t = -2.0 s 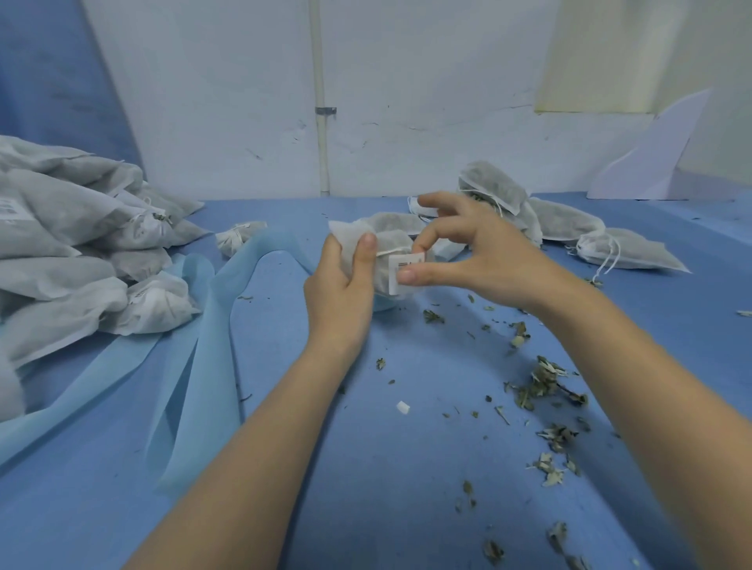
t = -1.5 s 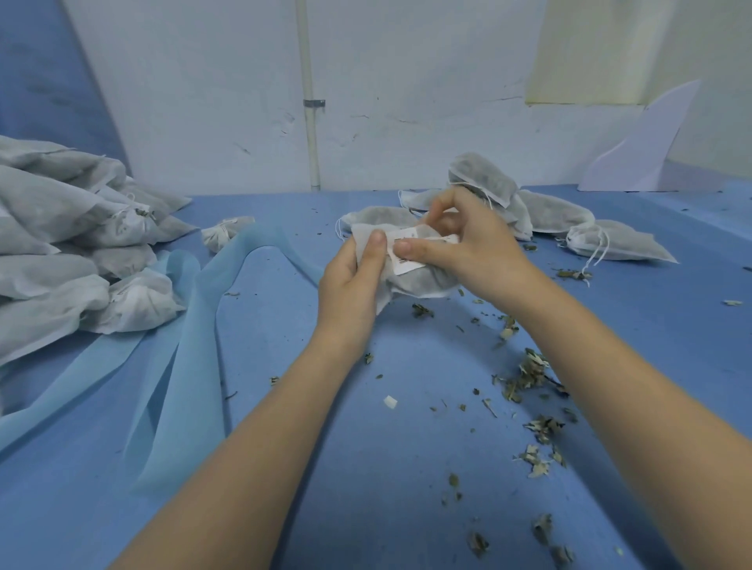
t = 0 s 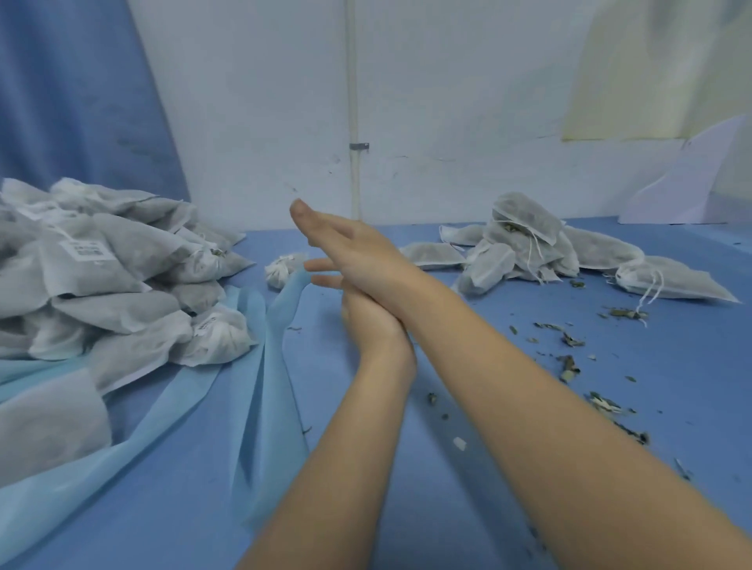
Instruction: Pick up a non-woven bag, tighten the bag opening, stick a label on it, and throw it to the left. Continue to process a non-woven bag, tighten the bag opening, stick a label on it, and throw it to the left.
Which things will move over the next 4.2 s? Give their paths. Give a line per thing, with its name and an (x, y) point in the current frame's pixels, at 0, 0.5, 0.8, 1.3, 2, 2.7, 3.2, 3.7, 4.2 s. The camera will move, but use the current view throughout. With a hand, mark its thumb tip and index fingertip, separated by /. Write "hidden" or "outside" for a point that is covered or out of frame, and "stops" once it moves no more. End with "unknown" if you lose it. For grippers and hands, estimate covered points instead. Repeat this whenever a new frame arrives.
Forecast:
white non-woven drawstring bag: (672, 280) (672, 280) (689, 272) (679, 274) (657, 327) (494, 298) (508, 347) (470, 354) (460, 361)
right hand: (289, 207)/(299, 223) (567, 267)/(557, 284) (653, 279)/(649, 300) (643, 285)/(640, 302) (606, 268)/(608, 269) (620, 236)/(598, 254) (619, 311)/(614, 305) (579, 332)/(537, 287) (565, 324)/(571, 315)

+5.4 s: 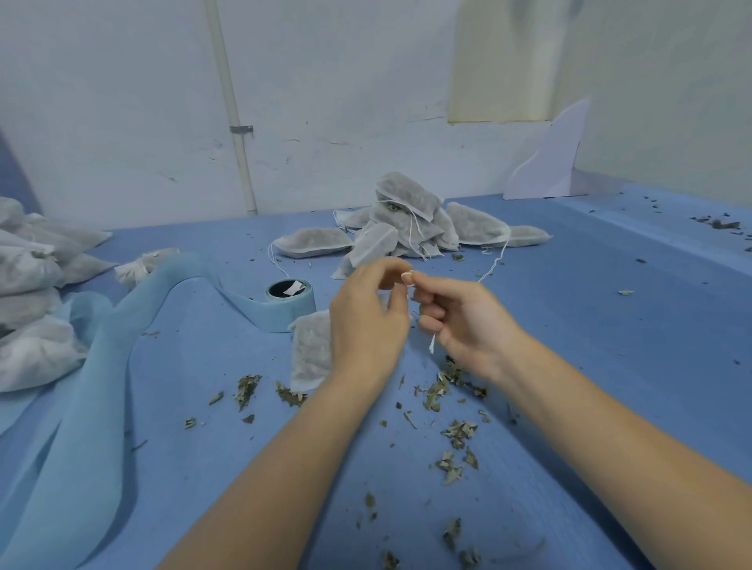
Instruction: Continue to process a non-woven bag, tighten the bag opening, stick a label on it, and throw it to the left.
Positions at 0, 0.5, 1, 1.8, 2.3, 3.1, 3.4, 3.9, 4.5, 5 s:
white non-woven drawstring bag: (317, 347) (318, 347) (402, 367) (403, 295) (314, 261) (270, 259) (275, 262) (279, 262) (274, 264) (291, 246)
small white barcode label: hidden hidden hidden hidden hidden (301, 308) (305, 318) (308, 314) (302, 316) (311, 278)
left hand: (400, 284)/(416, 269) (400, 271)/(403, 275) (365, 253)/(369, 254) (399, 287)/(402, 289) (291, 252)/(287, 270) (253, 242)/(236, 264) (254, 243)/(234, 267) (258, 243)/(236, 270) (255, 246)/(230, 273) (280, 229)/(262, 251)
right hand: (406, 281)/(399, 285) (409, 276)/(406, 278) (398, 267)/(401, 276) (416, 263)/(416, 261) (367, 260)/(356, 252) (270, 323)/(303, 281) (303, 317)/(316, 290) (304, 311)/(317, 312) (302, 311)/(311, 314) (300, 285)/(320, 278)

